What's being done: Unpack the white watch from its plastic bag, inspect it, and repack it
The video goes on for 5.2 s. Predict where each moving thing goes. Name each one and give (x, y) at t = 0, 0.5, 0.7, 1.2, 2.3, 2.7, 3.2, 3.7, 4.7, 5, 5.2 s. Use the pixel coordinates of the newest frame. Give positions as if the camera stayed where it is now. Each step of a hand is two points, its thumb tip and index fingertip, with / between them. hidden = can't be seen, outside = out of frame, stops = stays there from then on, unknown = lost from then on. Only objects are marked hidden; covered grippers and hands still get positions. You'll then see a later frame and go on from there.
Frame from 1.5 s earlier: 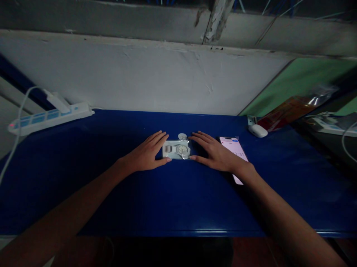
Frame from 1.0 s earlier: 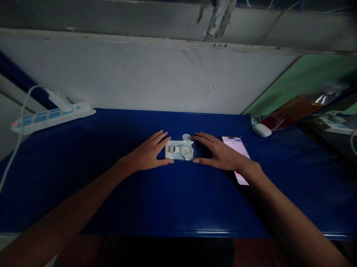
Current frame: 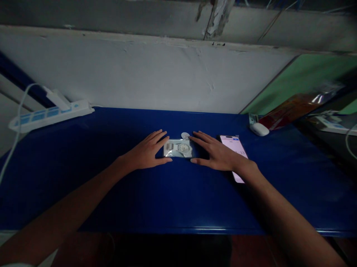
clear plastic bag with white card: (178, 148) (180, 141) (181, 140) (179, 145) (180, 146) (179, 146) (180, 146) (180, 146) (177, 147) stops
left hand: (171, 161)/(170, 138) (171, 149)/(172, 134) (171, 152)/(168, 123) (170, 155)/(171, 133) (170, 152)/(170, 131) (170, 155)/(172, 134) (169, 154)/(172, 135) (170, 156)/(172, 140) (174, 156)/(175, 136) (173, 152)/(175, 137) (173, 151)/(175, 137)
right hand: (192, 162)/(189, 136) (197, 145)/(189, 139) (198, 140)/(195, 132) (192, 153)/(189, 132) (195, 156)/(193, 134) (184, 152)/(185, 136) (192, 146)/(184, 135) (196, 144)/(183, 134) (195, 149)/(187, 142) (192, 151)/(186, 141) (191, 151)/(187, 142)

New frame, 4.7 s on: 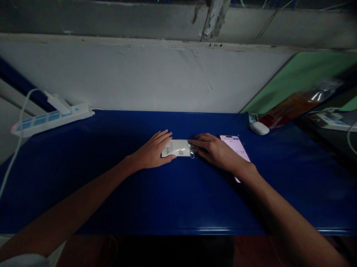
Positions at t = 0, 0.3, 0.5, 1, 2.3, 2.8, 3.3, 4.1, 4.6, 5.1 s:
white wristwatch: hidden hidden hidden (195, 144) (217, 132) (190, 110) (184, 120) (182, 124) stops
clear plastic bag with white card: (177, 148) (176, 146) (177, 146) (177, 145) (177, 146) (174, 141) stops
left hand: (174, 157)/(175, 137) (174, 153)/(175, 138) (173, 152)/(175, 138) (173, 151)/(176, 137) (173, 154)/(174, 135) (190, 137)/(196, 145) (183, 140)/(189, 150) (186, 143)/(191, 152) stops
right hand: (195, 149)/(187, 143) (192, 152)/(186, 141) (191, 152)/(187, 143) (200, 148)/(196, 141) (224, 111)/(217, 121) (182, 100)/(175, 93) (183, 108)/(167, 113) (188, 107)/(165, 119) stops

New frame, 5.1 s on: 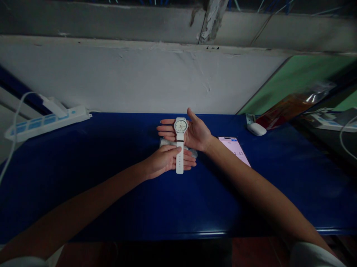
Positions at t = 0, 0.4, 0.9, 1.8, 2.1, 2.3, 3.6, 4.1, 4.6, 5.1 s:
white wristwatch: (180, 127) (179, 125) (181, 123) (181, 125) (181, 125) (181, 126) (179, 126) (190, 120) (176, 132) (180, 136)
left hand: (184, 148)/(191, 154) (182, 146)/(191, 151) (183, 143)/(189, 148) (185, 149)/(194, 154) (185, 151)/(194, 152) (185, 153)/(195, 154) (185, 154)/(193, 153) (163, 126)/(186, 140) (185, 146)/(189, 147) (188, 150)/(192, 154)
right hand: (187, 108)/(162, 122) (186, 109)/(162, 120) (182, 112)/(168, 118) (176, 117)/(166, 115) (185, 109)/(169, 118) (187, 109)/(166, 119) (181, 118)/(164, 121) (188, 100)/(184, 106) (169, 120)/(165, 129) (172, 114)/(171, 132)

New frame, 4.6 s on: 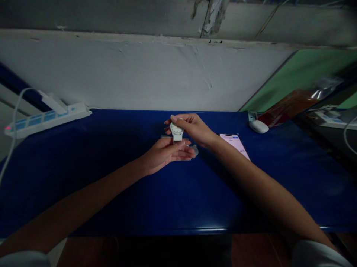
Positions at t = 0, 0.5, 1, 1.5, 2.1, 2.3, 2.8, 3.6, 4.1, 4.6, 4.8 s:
white wristwatch: (177, 129) (181, 133) (179, 132) (179, 131) (178, 138) (185, 141) (197, 140) (189, 146) hidden hidden hidden
clear plastic bag with white card: (173, 142) (173, 142) (173, 142) (173, 142) (173, 142) (176, 153) (176, 146) stops
left hand: (186, 143)/(190, 144) (189, 147)/(193, 151) (185, 143)/(190, 150) (184, 140)/(188, 149) (174, 142)/(179, 136) (180, 156)/(182, 133) (176, 152)/(179, 137) (176, 154)/(178, 141) (177, 155)/(178, 138) stops
right hand: (170, 117)/(166, 126) (173, 110)/(172, 128) (181, 106)/(164, 118) (175, 107)/(164, 120) (186, 144)/(177, 139) (197, 148)/(188, 140) (208, 147)/(200, 141) (195, 153)/(188, 148) (191, 163)/(187, 147) (186, 168)/(183, 149) (196, 156)/(194, 137)

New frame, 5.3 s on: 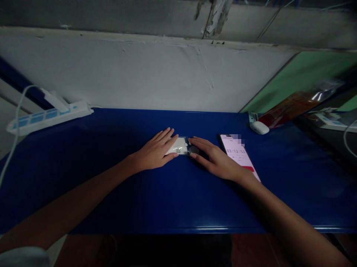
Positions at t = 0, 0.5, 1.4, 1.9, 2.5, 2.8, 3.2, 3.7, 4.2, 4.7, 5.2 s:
white wristwatch: hidden hidden hidden (192, 138) (187, 142) (185, 143) (182, 142) stops
clear plastic bag with white card: (178, 146) (177, 146) (181, 148) (194, 137) (187, 148) (186, 149) (182, 148) (182, 147) stops
left hand: (177, 155)/(179, 137) (177, 155)/(177, 136) (177, 155)/(184, 140) (175, 149)/(181, 135) (176, 161)/(179, 128) (178, 163)/(181, 135) (173, 160)/(179, 135) (172, 160)/(177, 133) (172, 159)/(176, 132) (175, 160)/(177, 133) (172, 155)/(176, 131)
right hand: (192, 156)/(186, 141) (185, 172)/(184, 141) (198, 148)/(190, 132) (208, 138)/(202, 135) (196, 141)/(193, 129) (190, 153)/(185, 136) (184, 161)/(181, 133) (189, 164)/(188, 130) (188, 162)/(188, 131) (188, 161)/(188, 130) (188, 152)/(189, 132)

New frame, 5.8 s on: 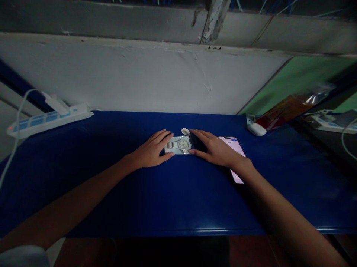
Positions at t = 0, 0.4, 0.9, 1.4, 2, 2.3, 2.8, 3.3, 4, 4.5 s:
left hand: (172, 154)/(174, 135) (173, 155)/(171, 134) (172, 156)/(171, 135) (174, 154)/(172, 136) (171, 152)/(169, 125) (171, 154)/(172, 133) (171, 155)/(172, 136) (170, 155)/(171, 136) (170, 156)/(172, 135) (175, 153)/(174, 134)
right hand: (190, 152)/(188, 133) (191, 158)/(189, 134) (192, 159)/(189, 135) (193, 159)/(189, 135) (198, 138)/(193, 130) (194, 140)/(188, 133) (193, 156)/(189, 136) (192, 160)/(190, 135) (191, 159)/(190, 136) (191, 150)/(191, 133)

